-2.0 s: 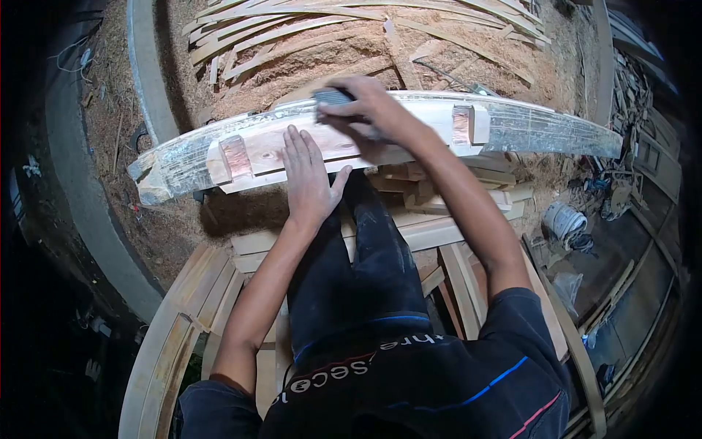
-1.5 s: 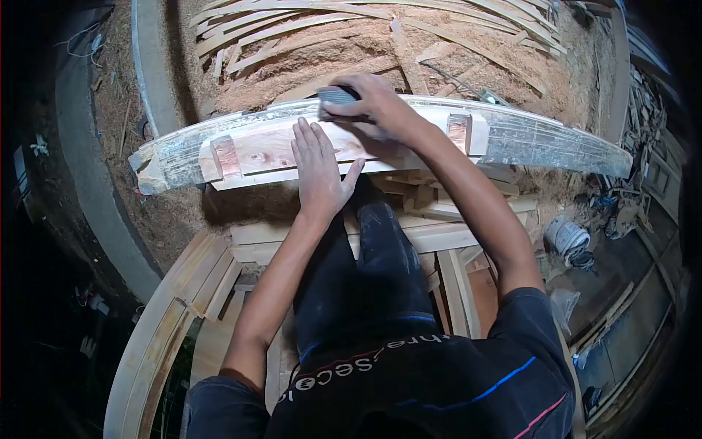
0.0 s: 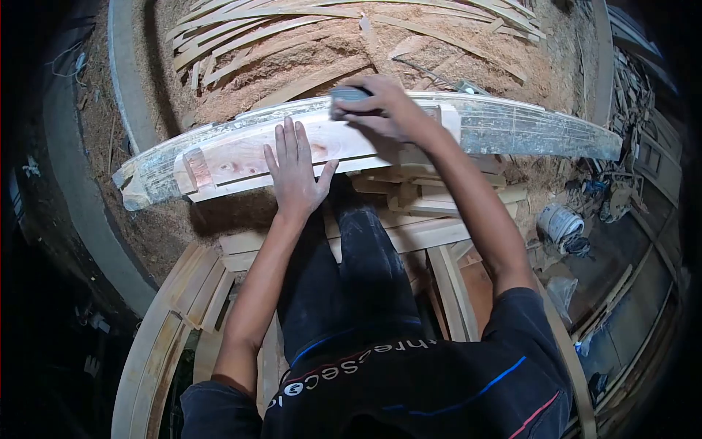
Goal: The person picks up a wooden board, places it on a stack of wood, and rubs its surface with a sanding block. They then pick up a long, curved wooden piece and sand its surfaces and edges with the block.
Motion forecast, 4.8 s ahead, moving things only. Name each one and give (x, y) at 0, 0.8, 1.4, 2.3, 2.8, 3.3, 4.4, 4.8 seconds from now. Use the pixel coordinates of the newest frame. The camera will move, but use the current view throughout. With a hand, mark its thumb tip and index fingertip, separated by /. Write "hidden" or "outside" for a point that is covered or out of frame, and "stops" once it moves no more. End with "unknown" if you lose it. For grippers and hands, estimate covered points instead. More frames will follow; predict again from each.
dark sanding block: (349, 98) (317, 120) (321, 130) (337, 130) (344, 177) (336, 198) (301, 158) (291, 171)
pale curved wooden board with notches: (325, 143) (293, 149) (291, 149) (288, 151) (289, 155) (291, 168) (280, 161) (273, 169)
left hand: (334, 160)/(296, 124) (276, 177)/(258, 118) (275, 174)/(257, 131) (273, 180)/(252, 133) (273, 187)/(256, 138) (255, 175)/(256, 153) (242, 203)/(197, 168) (233, 212)/(193, 168)
right hand: (349, 120)/(335, 110) (313, 144)/(309, 90) (328, 154)/(315, 99) (355, 142)/(325, 109) (357, 167)/(333, 153) (349, 183)/(337, 178) (300, 179)/(304, 146) (288, 190)/(282, 158)

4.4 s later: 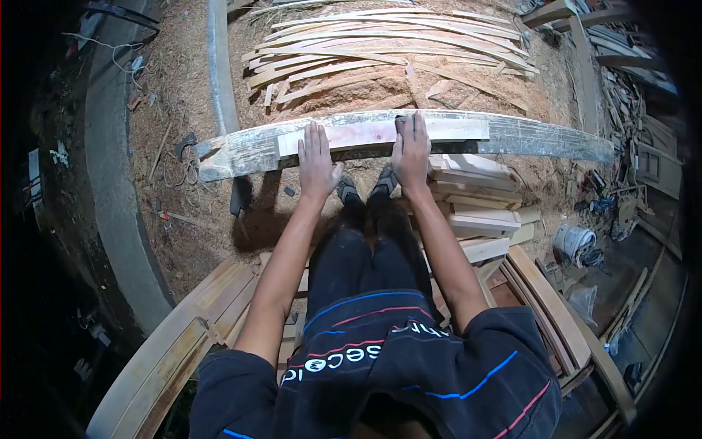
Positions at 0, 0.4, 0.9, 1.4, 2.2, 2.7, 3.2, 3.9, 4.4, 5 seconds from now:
dark sanding block: (404, 124) (396, 132) (410, 125) (367, 128) (288, 145) (298, 144) (335, 137) (451, 128) (481, 129) (479, 139)
pale curved wooden board with notches: (382, 133) (380, 134) (382, 133) (382, 132) (364, 134) (366, 134) (374, 132) (390, 132) (397, 131) (404, 133)
left hand: (342, 166)/(320, 128) (337, 169)/(318, 126) (313, 178)/(293, 140) (298, 184)/(280, 144) (284, 181)/(275, 139) (288, 181)/(284, 142) (301, 179)/(295, 140) (370, 167)/(360, 125) (404, 166)/(398, 124) (435, 170)/(436, 127)
right hand: (400, 139)/(407, 116) (390, 148)/(394, 121) (393, 136)/(404, 115) (354, 140)/(361, 118) (285, 165)/(284, 139) (299, 165)/(295, 136) (326, 155)/(325, 130) (436, 139)/(448, 120) (466, 137)/(481, 121) (465, 149)/(478, 133)

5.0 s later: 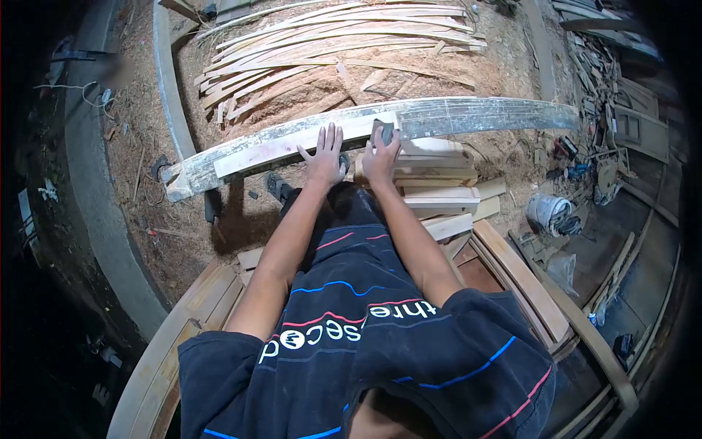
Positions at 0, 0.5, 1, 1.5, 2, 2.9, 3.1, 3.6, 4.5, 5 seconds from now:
dark sanding block: (382, 132) (384, 131) (353, 128) (341, 126) (333, 126) (326, 138) (382, 123) (363, 126) (281, 145) (251, 156)
pale curved wooden board with notches: (308, 140) (310, 139) (306, 139) (303, 139) (302, 139) (303, 140) (303, 140) (298, 141) (289, 144) (283, 146)
left hand: (342, 167)/(337, 129) (355, 161)/(348, 125) (333, 160)/(327, 126) (320, 163)/(309, 127) (306, 164)/(298, 130) (309, 166)/(297, 131) (302, 172)/(292, 136) (284, 179)/(265, 146) unknown
right hand: (368, 144)/(379, 126) (374, 141)/(384, 122) (348, 143)/(351, 121) (340, 140)/(335, 120) (332, 142)/(325, 121) (331, 153)/(332, 131) (365, 138)/(372, 117) (351, 136)/(361, 119) (274, 159)/(277, 139) (248, 173)/(247, 154)

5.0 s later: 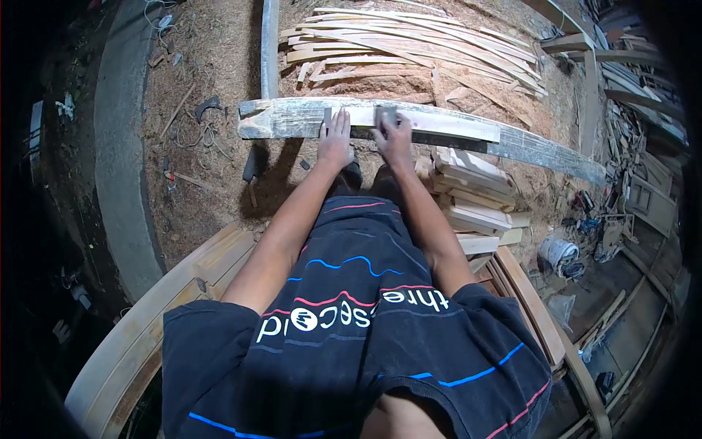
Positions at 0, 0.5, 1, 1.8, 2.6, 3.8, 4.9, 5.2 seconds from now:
dark sanding block: (386, 116) (372, 117) (350, 114) (336, 116) (422, 121) (418, 142) (421, 123) (420, 128)
left hand: (349, 147)/(345, 111) (345, 150)/(340, 115) (342, 149)/(331, 114) (332, 151)/(320, 119) (355, 130)/(363, 110) (348, 132)/(366, 109) (361, 129)/(372, 94) (360, 133)/(372, 97)
right hand: (374, 132)/(384, 113) (364, 132)/(372, 113) (346, 130)/(350, 113) (334, 130)/(334, 110) (427, 123)/(427, 112) (418, 140)/(419, 134) (428, 123)/(427, 111) (424, 140)/(421, 117)

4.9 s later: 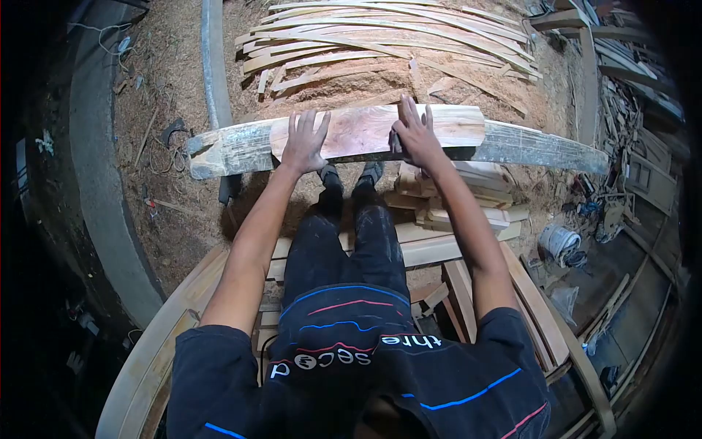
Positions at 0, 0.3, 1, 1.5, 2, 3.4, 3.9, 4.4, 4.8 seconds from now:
dark sanding block: (395, 140) (394, 146) (394, 142) (434, 125) (411, 122) (380, 124) (289, 118) (281, 131) (357, 126)
pale curved wooden board with notches: (377, 130) (376, 135) (378, 137) (378, 137) (377, 137) (356, 139) stops
left hand: (321, 156)/(328, 112) (321, 160)/(329, 115) (327, 163)/(329, 115) (326, 162)/(333, 116) (327, 161)/(331, 115) (297, 168)/(280, 125) (289, 157)/(267, 128) (286, 155)/(273, 130) (300, 167)/(282, 128)
right hand: (403, 139)/(400, 124) (400, 159)/(394, 133) (379, 158)/(392, 120) (425, 128)/(439, 112) (394, 121)/(408, 106) (360, 132)/(374, 110) (282, 131)/(285, 109) (275, 147)/(278, 125) (340, 132)/(357, 114)

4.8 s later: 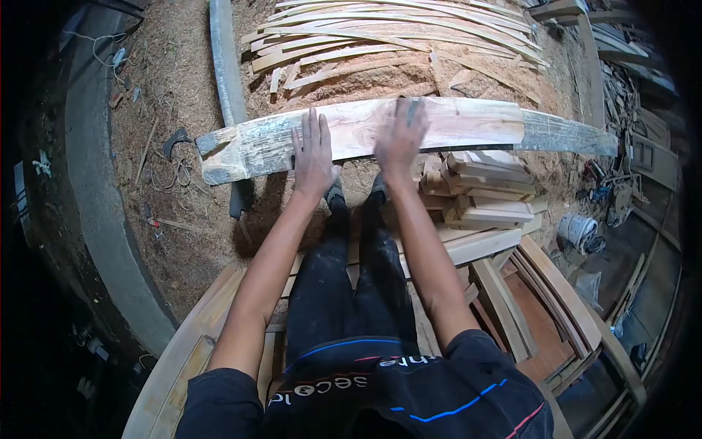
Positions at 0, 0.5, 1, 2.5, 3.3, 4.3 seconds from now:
dark sanding block: (409, 111) (421, 113) (449, 107) (489, 131) (506, 127) (473, 141)
pale curved wooden board with notches: (411, 125) (426, 124) (427, 121) hidden (448, 123) (436, 124)
left hand: (340, 162)/(320, 115) (367, 156)/(354, 108) (382, 158)/(384, 109) unknown
right hand: (389, 119)/(408, 97) (403, 121)/(414, 100) (436, 114)/(448, 92) (479, 140)/(487, 119) (492, 139)/(506, 119) (460, 155)/(478, 131)

